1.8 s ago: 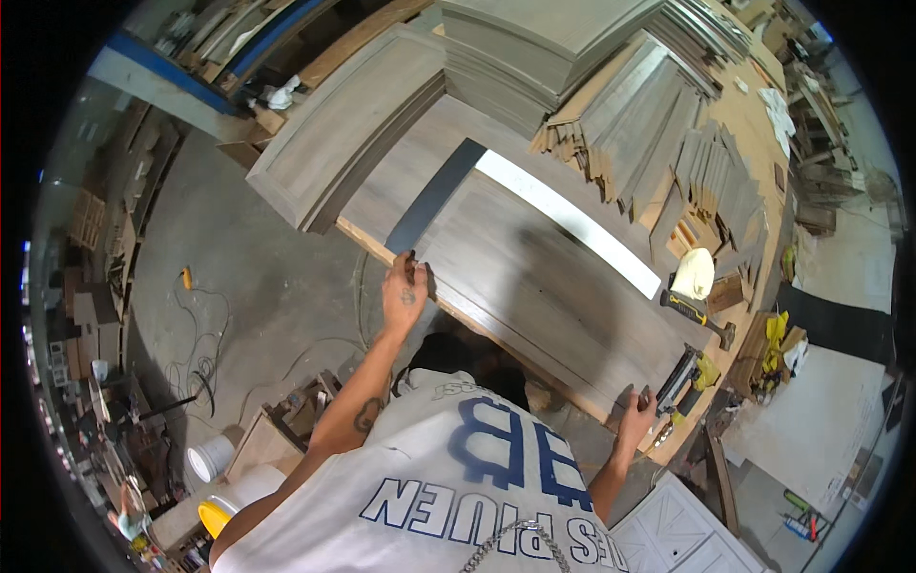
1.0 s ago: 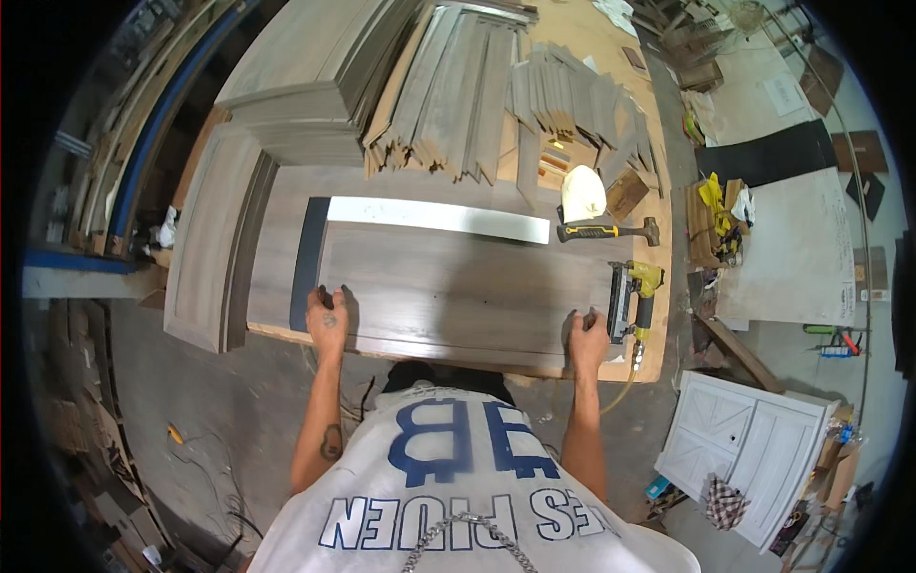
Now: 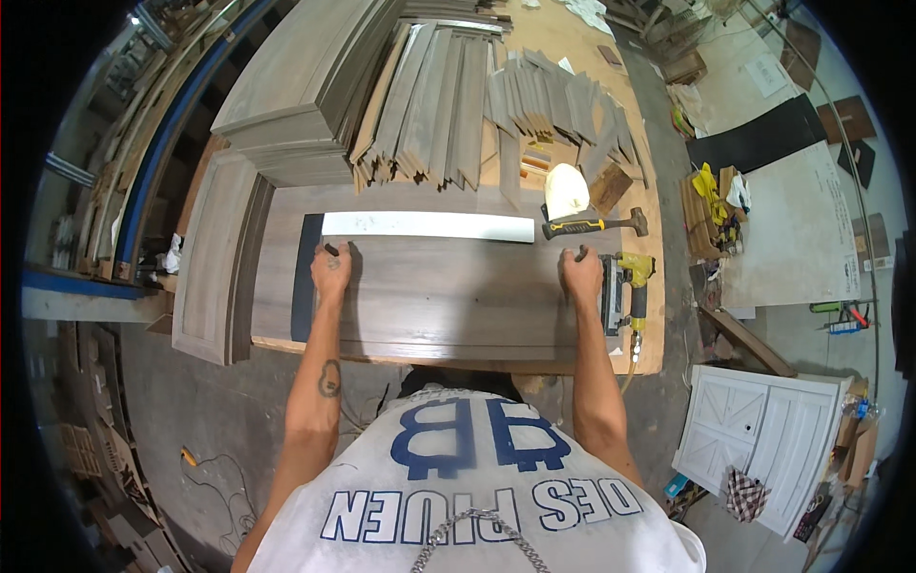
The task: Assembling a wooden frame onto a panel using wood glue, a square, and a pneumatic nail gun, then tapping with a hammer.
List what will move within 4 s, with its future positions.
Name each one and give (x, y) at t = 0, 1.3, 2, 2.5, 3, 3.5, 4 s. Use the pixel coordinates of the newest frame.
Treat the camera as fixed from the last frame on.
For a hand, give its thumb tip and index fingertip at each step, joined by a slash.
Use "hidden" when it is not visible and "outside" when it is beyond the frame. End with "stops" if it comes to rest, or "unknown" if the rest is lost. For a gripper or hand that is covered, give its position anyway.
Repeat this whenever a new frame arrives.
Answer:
grey wood-grain panel: (451, 295) (458, 300) (411, 302) (407, 308) (415, 306) (440, 312) (438, 310)
left hand: (346, 244)/(327, 247) (332, 329)/(310, 328) (348, 344)/(328, 355) (342, 346)/(338, 350) (357, 346)/(357, 350) (482, 354)/(463, 353) (503, 355)/(501, 357)
right hand: (568, 249)/(585, 248) (578, 353)/(591, 347) (444, 259)/(444, 242) (348, 239)/(349, 227) (365, 239)/(365, 228) (478, 247)/(474, 231) (481, 254)/(478, 233)

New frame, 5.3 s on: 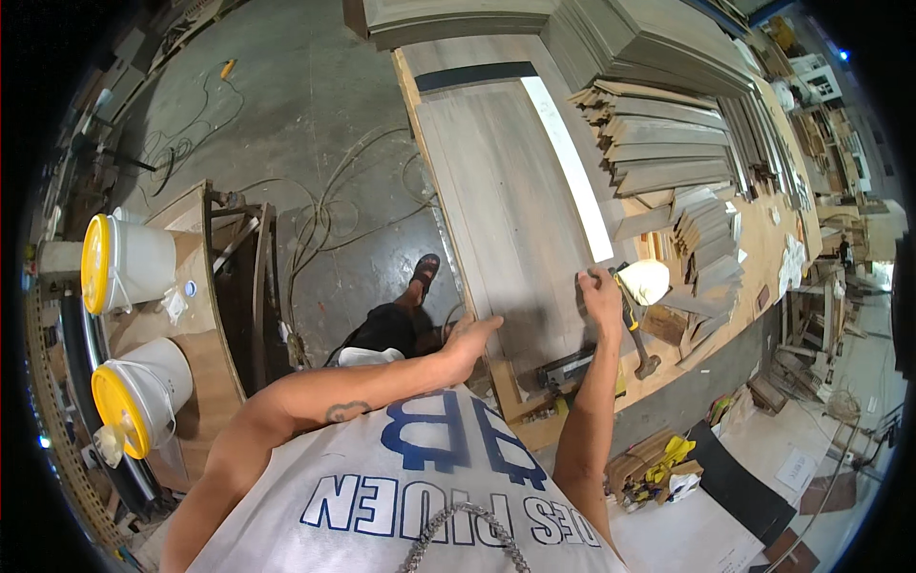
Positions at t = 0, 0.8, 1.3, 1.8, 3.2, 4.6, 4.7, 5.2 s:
yellow pneumatic nail gun: (572, 375) (572, 375) (572, 375) (572, 375) (580, 387) (549, 374) stops
grey wood-grain panel: (504, 215) (502, 206) (491, 198) (500, 198) (489, 220) stops
left hand: (496, 320)/(493, 316) (452, 187)/(455, 195) (429, 112)/(427, 127) (479, 118)/(477, 102) (407, 105)/(404, 98) (401, 113)/(396, 111) (401, 116)/(393, 114) (413, 121)/(399, 122)
right hand: (581, 274)/(593, 272) (554, 199)/(569, 197) (513, 105)/(531, 106) (563, 246)/(587, 256) (576, 394)/(583, 404) (545, 376)/(537, 381) stops

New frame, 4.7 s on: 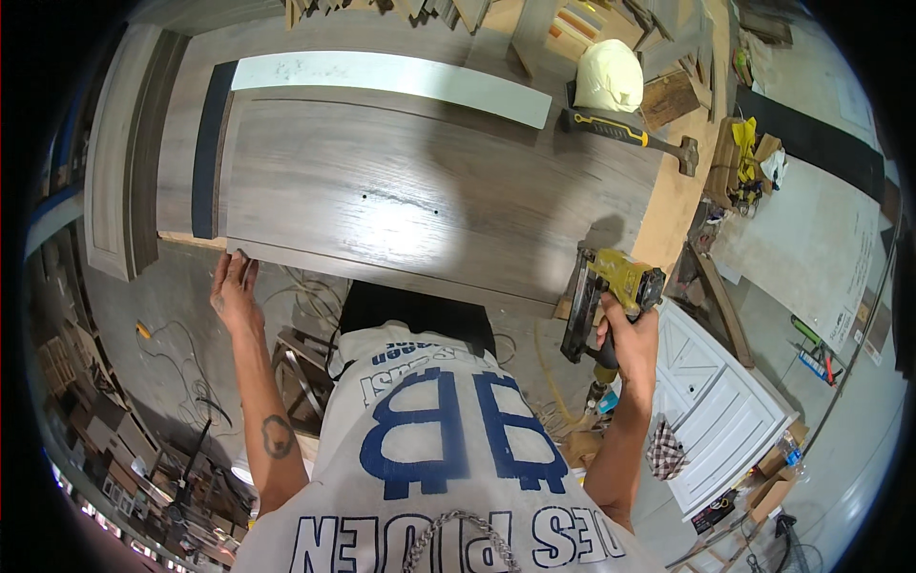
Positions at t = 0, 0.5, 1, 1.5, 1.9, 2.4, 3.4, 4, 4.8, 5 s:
yellow pneumatic nail gun: (608, 291) (608, 292) (608, 292) (605, 294) (607, 289) (245, 190) (232, 186) (255, 243) (297, 73) (303, 75)
left hand: (234, 254)/(231, 251) (244, 252)/(242, 252) (242, 257)/(244, 253) (244, 254)/(248, 251) (256, 252)/(259, 251) (275, 248)/(283, 247) (293, 248)/(299, 251) (297, 245)/(299, 246) (313, 256)/(263, 247) (316, 252)/(263, 242)
right hand: (606, 296)/(603, 304) (607, 296)/(605, 302) (605, 297)/(604, 305) (606, 295)/(605, 303) (616, 290)/(620, 297) (278, 188)/(292, 179) (242, 185)/(252, 176) (272, 265)/(288, 247) (275, 60)/(294, 63) (280, 58)/(299, 59)

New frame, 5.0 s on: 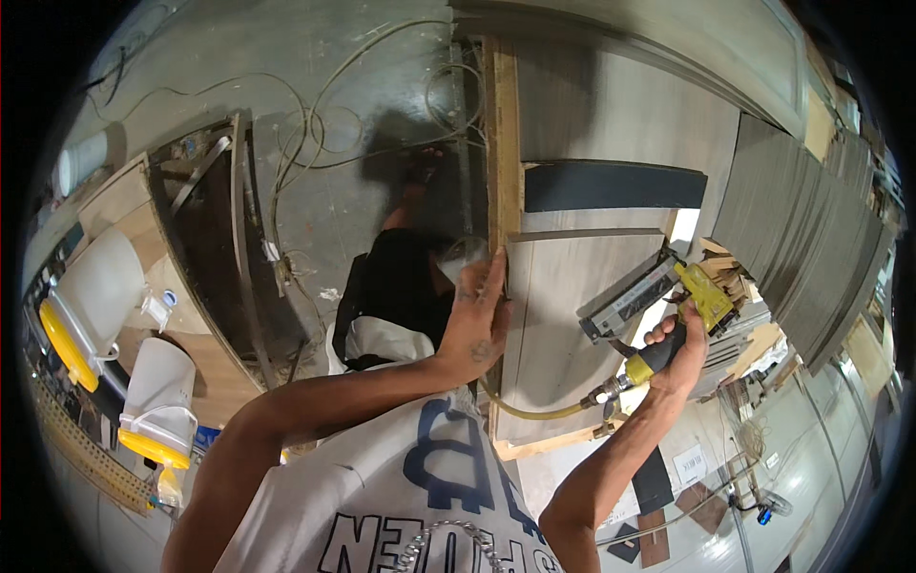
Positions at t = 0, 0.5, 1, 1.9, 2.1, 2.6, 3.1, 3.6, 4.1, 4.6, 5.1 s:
yellow pneumatic nail gun: (668, 301) (669, 299) (665, 295) (658, 299) (663, 298) (592, 328) (556, 327) (553, 326) (568, 318) stops
left hand: (501, 307)/(503, 249) (499, 308)/(500, 252) (503, 308)/(499, 251) (497, 309)/(492, 252) (495, 307)/(493, 252) (501, 308)/(498, 254) (500, 312)/(502, 256) (499, 315)/(500, 257) (503, 312)/(497, 285) (505, 314)/(501, 257) (502, 316)/(500, 260)
right hand: (692, 303)/(683, 303) (695, 302)/(684, 307) (696, 303)/(682, 305) (688, 303)/(676, 305) (685, 301)/(675, 301) (586, 350)/(593, 338) (536, 355)/(540, 348) (526, 350)/(535, 339) (544, 340)/(546, 340) stops

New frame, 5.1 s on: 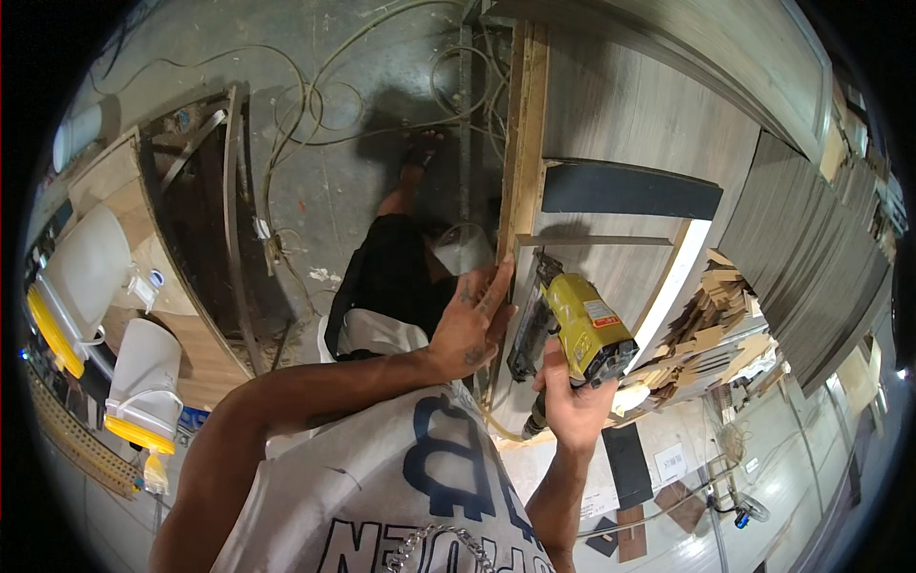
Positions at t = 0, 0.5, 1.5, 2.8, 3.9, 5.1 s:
yellow pneumatic nail gun: (574, 322) (581, 324) (673, 321) (669, 310) (577, 410) (597, 383)
left hand: (506, 313)/(509, 257) (505, 313)/(507, 257) (619, 271)/(644, 232) (609, 273)/(637, 232) (603, 323)/(612, 318) (597, 319)/(610, 319)
right hand: (553, 346)/(555, 343) (566, 351)/(571, 342) (665, 327)/(662, 320) (663, 316)/(654, 319) (575, 410)/(566, 411) (595, 382)/(583, 380)

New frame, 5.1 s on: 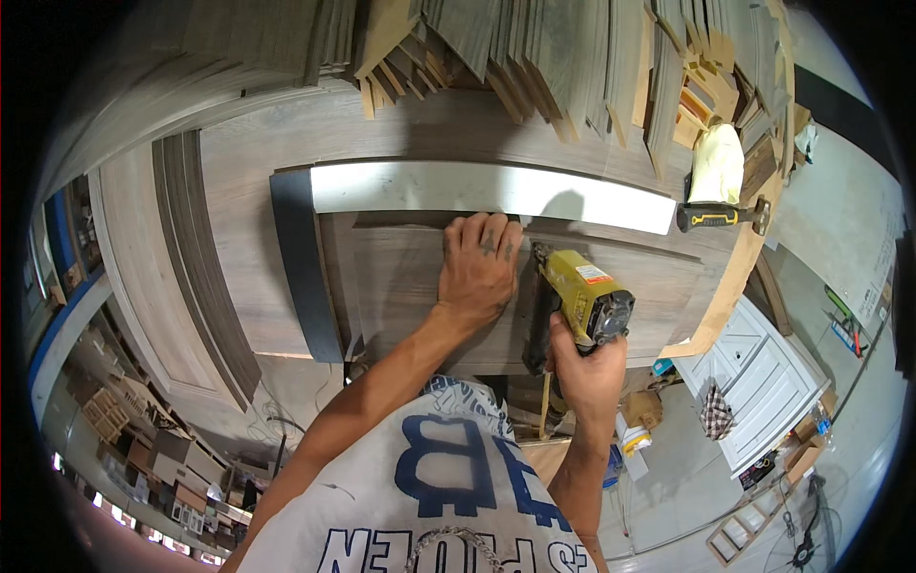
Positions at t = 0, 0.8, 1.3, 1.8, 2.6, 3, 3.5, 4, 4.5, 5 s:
yellow pneumatic nail gun: (580, 298) (667, 331) (638, 303) (642, 304) (714, 319) (715, 316) (714, 314) (689, 379) (644, 407) (639, 409)
left hand: (513, 247)/(517, 231) (591, 252)/(595, 238) (573, 261)/(595, 234) (575, 259)/(597, 231) (664, 270)/(685, 247) (661, 270)/(684, 245) (664, 271)/(688, 249) (657, 264)/(678, 245) (668, 261)/(675, 240) (670, 262)/(676, 239)
right hand: (555, 319)/(556, 321) (656, 340)/(655, 344) (621, 323)/(619, 324) (624, 323)/(623, 323) (707, 326)/(705, 328) (706, 325)/(704, 326) (706, 320)/(701, 325) (680, 387)/(681, 385) (631, 415)/(633, 412) (629, 417)/(633, 412)

